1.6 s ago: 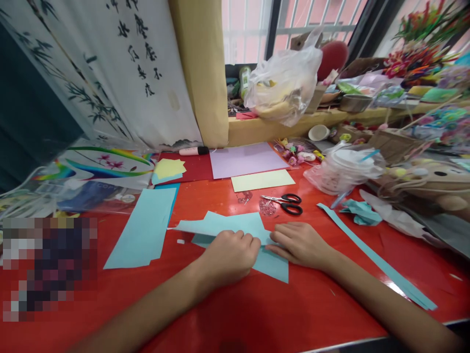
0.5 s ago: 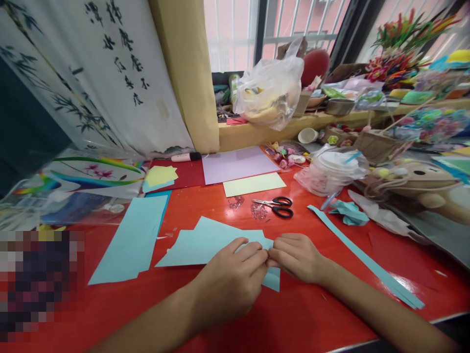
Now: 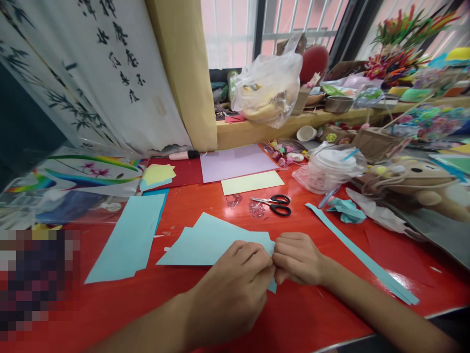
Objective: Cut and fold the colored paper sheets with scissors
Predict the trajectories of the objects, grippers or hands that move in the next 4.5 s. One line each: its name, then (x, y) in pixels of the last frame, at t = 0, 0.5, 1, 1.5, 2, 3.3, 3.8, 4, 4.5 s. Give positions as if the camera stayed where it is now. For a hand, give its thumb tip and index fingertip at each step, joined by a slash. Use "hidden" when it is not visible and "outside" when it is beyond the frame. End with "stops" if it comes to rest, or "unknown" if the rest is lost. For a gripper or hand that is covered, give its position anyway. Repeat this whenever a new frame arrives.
light blue creased paper sheet: (217, 248) (226, 244) (234, 241) (237, 237) (240, 231) (239, 236) (238, 237) (237, 236) (255, 228)
left hand: (265, 280)/(275, 281) (269, 288)/(280, 279) (278, 308)/(287, 279) (275, 301)/(290, 262) (252, 271)/(275, 252) (264, 277)/(263, 276) (275, 287)/(273, 289) (273, 281)/(269, 285) (245, 254)/(249, 250)
right hand: (275, 279)/(275, 267) (287, 267)/(280, 267) (287, 279)/(284, 257) (287, 252)/(284, 254) (287, 239)/(284, 241) (267, 269)/(267, 266) (276, 276)/(280, 278) (275, 267)/(273, 269) (290, 241)/(290, 244)

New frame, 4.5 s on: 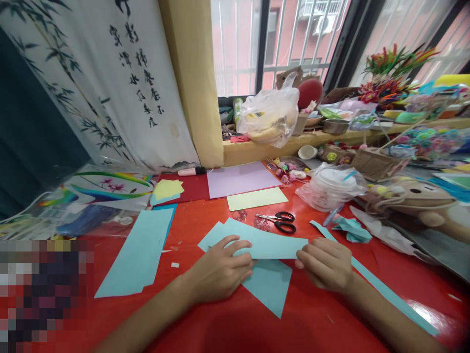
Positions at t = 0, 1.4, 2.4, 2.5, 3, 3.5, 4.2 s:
light blue creased paper sheet: (261, 245) (239, 291) (226, 327) (229, 325) (237, 287) (250, 267) (258, 274)
left hand: (252, 272)/(256, 267) (251, 247)/(255, 237) (262, 284)/(250, 282) (259, 284)/(248, 282) (231, 251)/(226, 257) (166, 260)/(165, 270) (282, 233)/(278, 235)
right hand: (296, 259)/(296, 262) (274, 240)/(283, 255) (257, 274)/(262, 287) (258, 271)/(266, 283) (269, 237)/(282, 247) (279, 228)/(291, 238) (280, 228)/(284, 238)

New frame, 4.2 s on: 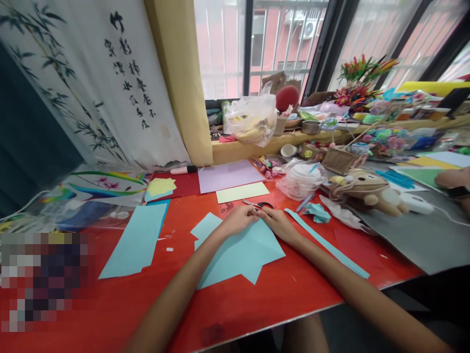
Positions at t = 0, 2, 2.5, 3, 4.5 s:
light blue creased paper sheet: (241, 251) (243, 276) (244, 275) (235, 265) (248, 264)
right hand: (258, 213)/(262, 221) (253, 223)/(262, 230) (253, 223)/(263, 230) (255, 220)/(263, 227) (258, 217)/(267, 225)

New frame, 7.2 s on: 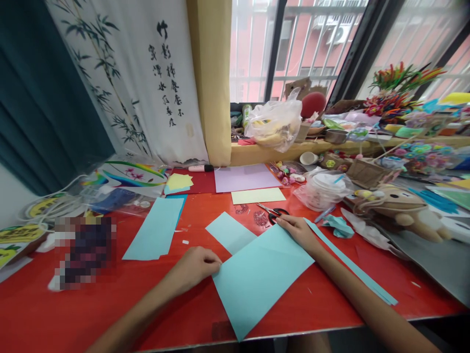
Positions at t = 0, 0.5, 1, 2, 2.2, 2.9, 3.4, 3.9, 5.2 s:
light blue creased paper sheet: (261, 273) (255, 267) (257, 255) (265, 271) (273, 268) (261, 266) (264, 270) (266, 271) (254, 269)
right hand: (277, 219)/(285, 230) (274, 221)/(281, 231) (278, 216)/(276, 224) (276, 218)/(282, 229) (282, 213)/(283, 223) (279, 218)/(282, 227) (277, 219)/(283, 229) (278, 219)/(287, 229) (275, 222)/(281, 231)

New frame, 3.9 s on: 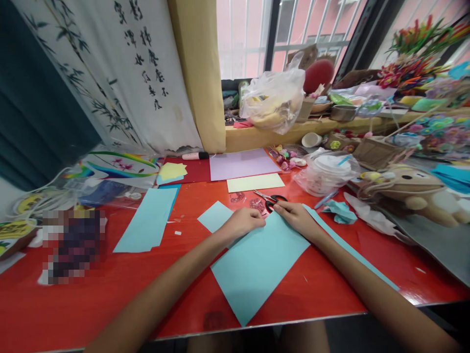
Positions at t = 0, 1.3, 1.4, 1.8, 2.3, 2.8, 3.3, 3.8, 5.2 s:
light blue creased paper sheet: (259, 261) (247, 259) (248, 259) (246, 213) (251, 211) (252, 211) (260, 226) (273, 249) (248, 224)
left hand: (263, 223)/(259, 227) (203, 242)/(202, 243) (235, 234)/(233, 225) (235, 190)/(236, 194) (236, 197)/(241, 194) (236, 199)/(241, 198) (240, 214)/(248, 219) (247, 211)/(246, 200) (217, 199)/(214, 206)
right hand: (273, 206)/(283, 217) (270, 210)/(277, 219) (270, 212)/(276, 221) (289, 193)/(267, 194) (267, 214)/(259, 211) (269, 213)/(262, 211) (283, 196)/(265, 202) (269, 213)/(261, 207) (210, 190)/(214, 192)

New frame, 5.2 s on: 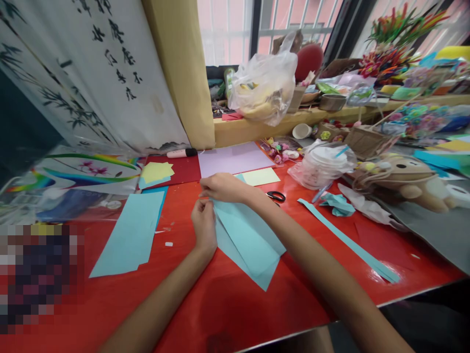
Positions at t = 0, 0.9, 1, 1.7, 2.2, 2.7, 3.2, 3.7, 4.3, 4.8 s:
light blue creased paper sheet: (248, 227) (262, 200) (264, 197) (281, 178) (250, 164) (243, 174) (252, 179) (244, 195) (288, 183) (318, 170)
left hand: (212, 202)/(209, 211) (240, 216)/(236, 220) (242, 219)/(238, 221) (250, 234)/(248, 237) (231, 140)/(232, 138) (247, 132)/(242, 140) (252, 138)/(238, 158) (251, 135)/(231, 156) (278, 169)/(262, 176) (292, 192)/(274, 192)
right hand: (203, 193)/(208, 194) (228, 152)/(233, 153) (233, 147)/(237, 147) (264, 112)/(265, 117) (247, 114)/(256, 119) (242, 117)/(241, 125) (253, 125)/(251, 135) (249, 123)/(250, 137) (295, 94)/(293, 102) (362, 62)/(354, 68)

